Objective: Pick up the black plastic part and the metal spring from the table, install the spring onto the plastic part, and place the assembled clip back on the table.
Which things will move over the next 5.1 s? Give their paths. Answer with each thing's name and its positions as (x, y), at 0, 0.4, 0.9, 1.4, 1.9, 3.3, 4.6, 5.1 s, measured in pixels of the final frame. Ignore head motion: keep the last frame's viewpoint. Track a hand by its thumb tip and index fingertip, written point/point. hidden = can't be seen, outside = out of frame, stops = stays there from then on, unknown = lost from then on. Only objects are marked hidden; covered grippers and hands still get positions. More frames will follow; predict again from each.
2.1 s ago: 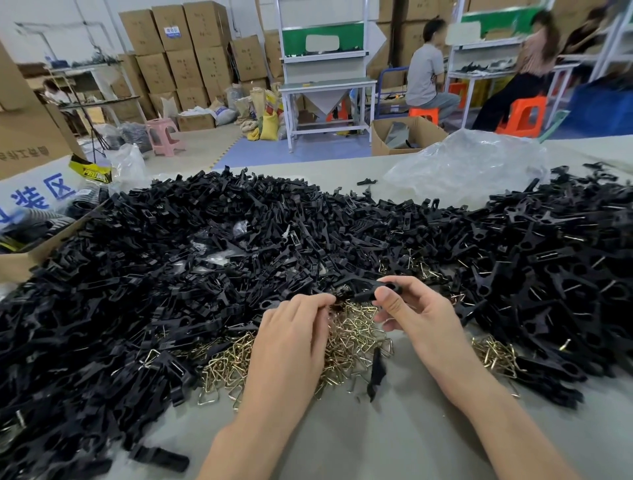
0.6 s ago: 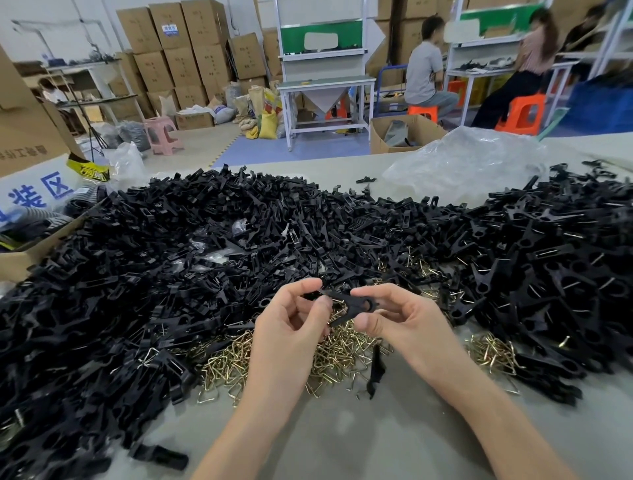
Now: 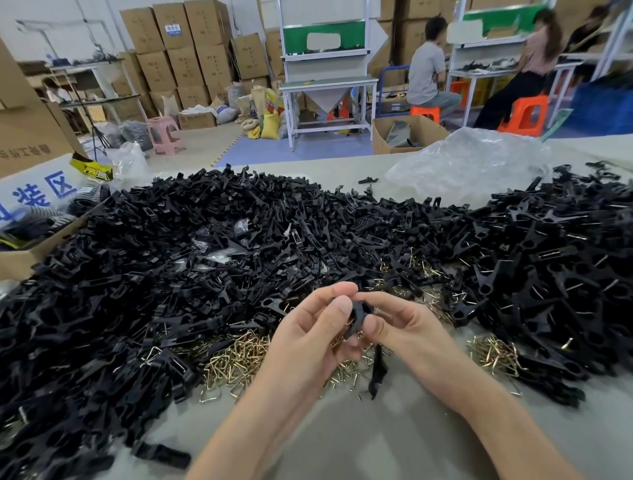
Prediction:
black plastic clip: (357, 317) (345, 341) (313, 319) (301, 303) (369, 288) hidden hidden hidden
black plastic clip half: hidden hidden hidden hidden hidden (235, 271) (333, 280) (329, 286)
left hand: (358, 304)/(365, 293) (357, 316)/(380, 318) (340, 312)/(349, 298) (323, 289)/(332, 282) (336, 295)/(355, 284) (229, 275)/(234, 263) (325, 292)/(333, 281) (332, 298)/(337, 275)
right hand: (361, 325)/(343, 301) (350, 335)/(325, 322) (340, 328)/(320, 295) (363, 304)/(341, 282) (363, 300)/(359, 280) (395, 291)/(379, 282) (371, 293)/(357, 290) (377, 295)/(364, 275)

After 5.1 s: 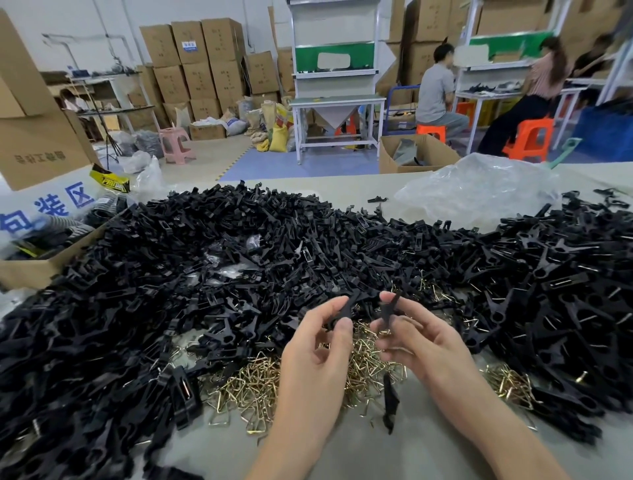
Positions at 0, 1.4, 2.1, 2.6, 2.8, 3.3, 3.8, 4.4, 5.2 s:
black plastic clip half: (345, 310) (365, 320) (368, 317) (372, 319) (379, 318) (391, 308) (403, 309) (394, 313) (373, 329)
black plastic clip half: (388, 311) (382, 326) (384, 325) (385, 323) (393, 322) (401, 317) (405, 315) (396, 318) (373, 338)
left hand: (347, 322)/(353, 299) (358, 330)/(363, 328) (363, 333)/(362, 324) (377, 343)/(376, 327) (379, 341)/(381, 321) (385, 361)/(380, 322) (360, 368)/(358, 353) (341, 328)/(348, 327) (351, 327)/(353, 334)
right hand: (392, 320)/(378, 299) (375, 327)/(358, 311) (376, 327)/(358, 310) (381, 324)/(361, 316) (385, 320)/(364, 312) (382, 323)/(373, 312) (391, 323)/(389, 306) (383, 329)/(383, 309) (373, 341)/(362, 311)

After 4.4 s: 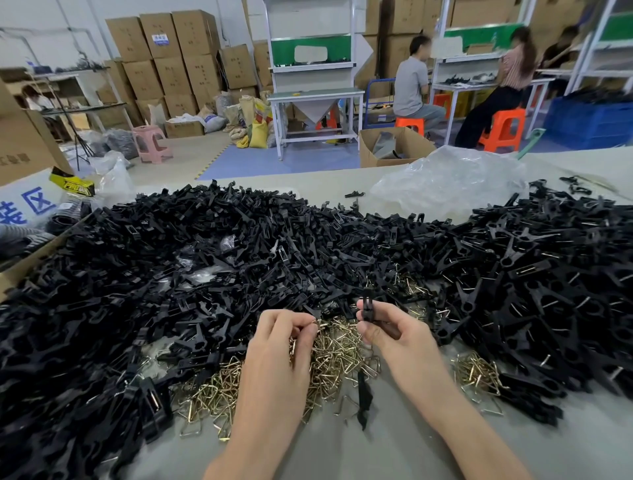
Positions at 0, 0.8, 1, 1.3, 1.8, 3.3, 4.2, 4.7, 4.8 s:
black plastic clip half: (367, 309) (346, 326) (343, 330) (341, 333) (333, 336) (312, 347) hidden hidden hidden
black plastic clip half: (369, 314) (346, 336) (343, 340) (341, 343) (338, 344) hidden hidden hidden hidden
black plastic clip half: hidden hidden hidden hidden hidden hidden hidden (235, 288) (227, 265)
brass wire spring: (318, 324) (329, 326) (332, 335) (331, 340) hidden hidden hidden hidden hidden
left hand: (312, 328)/(319, 326) (321, 326)/(324, 334) (326, 331)/(326, 337) (325, 336)/(324, 344) (340, 335)/(326, 348) (339, 338)/(347, 348) (244, 301)/(216, 281) (240, 286)/(238, 281) (229, 269)/(229, 262)
right hand: (356, 325)/(355, 306) (347, 338)/(335, 309) (347, 342)/(330, 314) (348, 344)/(330, 315) (339, 347)/(323, 319) (332, 376)/(308, 320) (390, 305)/(375, 298) (394, 309)/(378, 305) (393, 309)/(377, 305)

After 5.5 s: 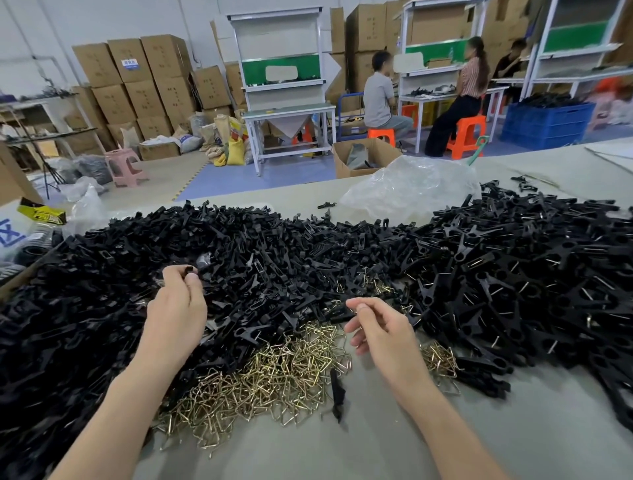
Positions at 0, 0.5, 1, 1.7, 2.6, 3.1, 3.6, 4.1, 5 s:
black plastic clip half: (189, 273) (186, 304) (188, 272) (197, 328) (307, 319) (303, 319) (315, 324) (304, 313) (307, 315)
black plastic clip half: hidden hidden hidden hidden (317, 314) (327, 311) (329, 306) (319, 312) (322, 313)
left hand: (194, 272)/(197, 275) (188, 276)/(188, 275) (197, 276)/(185, 276) (208, 326)/(196, 327) (318, 318)/(318, 313) (311, 324)/(306, 293) (319, 329)/(324, 309) (305, 319)/(313, 305) (307, 323)/(314, 307)
right hand: (360, 307)/(344, 303) (358, 307)/(342, 304) (357, 308)/(341, 304) (357, 307)/(341, 305) (317, 338)/(314, 308) (327, 321)/(316, 308) (325, 317)/(317, 300) (317, 323)/(306, 306) (322, 330)/(310, 313)

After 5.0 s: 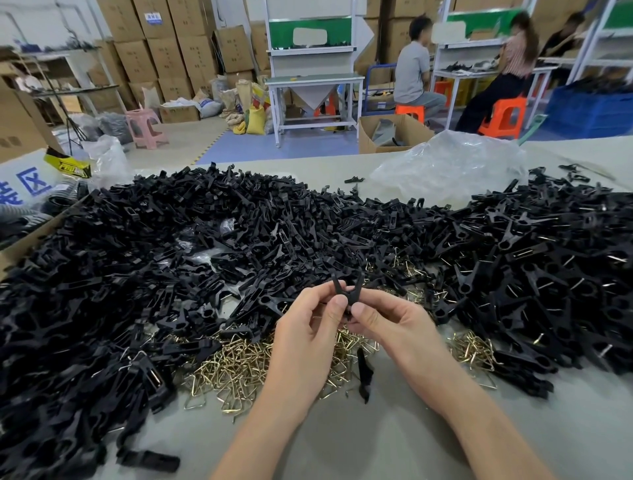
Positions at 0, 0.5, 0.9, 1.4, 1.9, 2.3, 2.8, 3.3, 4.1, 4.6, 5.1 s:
black plastic clip half: (340, 291) (346, 291) (376, 279) (364, 285) (348, 299) (348, 299) (350, 304) (339, 326) (336, 322) (337, 326) (459, 245)
black plastic clip half: (356, 291) (358, 293) (380, 283) (368, 289) (353, 305) (356, 307) (355, 313) (350, 341) (350, 339) (350, 338) (462, 250)
brass wire spring: hidden hidden hidden (330, 302) (332, 296) (341, 306) (343, 316) hidden hidden hidden hidden
left hand: (340, 299)/(349, 283) (329, 298)/(349, 281) (349, 332)/(343, 327) (330, 305)/(330, 310) (319, 293)/(330, 292) (334, 307)/(332, 276) (337, 312)/(337, 283) (362, 306)/(369, 298) (367, 312)/(375, 309) (354, 304)/(366, 323) (352, 296)/(362, 288)
right hand: (356, 308)/(343, 289) (354, 310)/(348, 292) (376, 294)/(375, 273) (369, 298)/(365, 280) (352, 316)/(350, 290) (357, 314)/(352, 288) (359, 319)/(348, 292) (341, 327)/(329, 311) (348, 332)/(329, 312) (355, 346)/(326, 298) (440, 257)/(441, 230)

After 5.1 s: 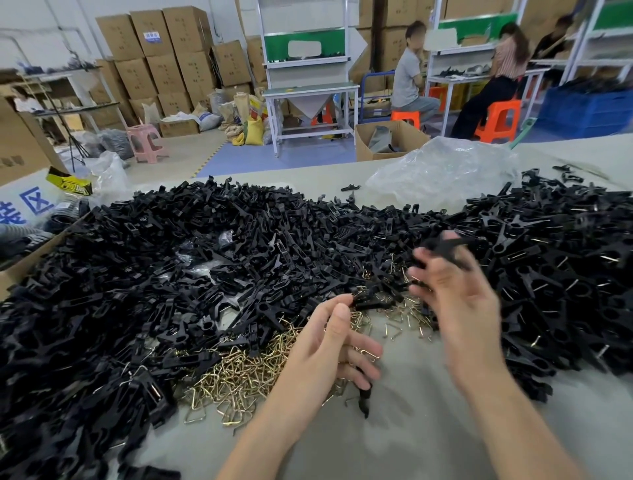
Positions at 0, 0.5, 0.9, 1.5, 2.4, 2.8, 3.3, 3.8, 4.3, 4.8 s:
black plastic clip half: hidden hidden hidden (264, 241) (314, 303) (319, 313) (307, 301) (325, 317) (334, 320) (333, 329)
black plastic clip half: hidden hidden hidden hidden hidden (336, 310) (357, 306) (341, 321) (346, 315) (350, 318)
left hand: (346, 304)/(357, 296) (317, 279)/(310, 260) (304, 265)/(285, 264) (268, 236)/(277, 241) (325, 312)/(326, 279) (329, 314)/(339, 304) (314, 301)/(326, 301) (323, 305)/(339, 296) (328, 311)/(342, 289) (324, 320)/(336, 299)
right hand: (431, 263)/(433, 237) (386, 294)/(374, 282) (383, 297)/(369, 286) (382, 299)/(366, 289) (355, 302)/(355, 271) (336, 322)/(322, 318) (359, 305)/(347, 289) (336, 315)/(325, 298) (341, 316)/(330, 298) (342, 313)/(334, 302)

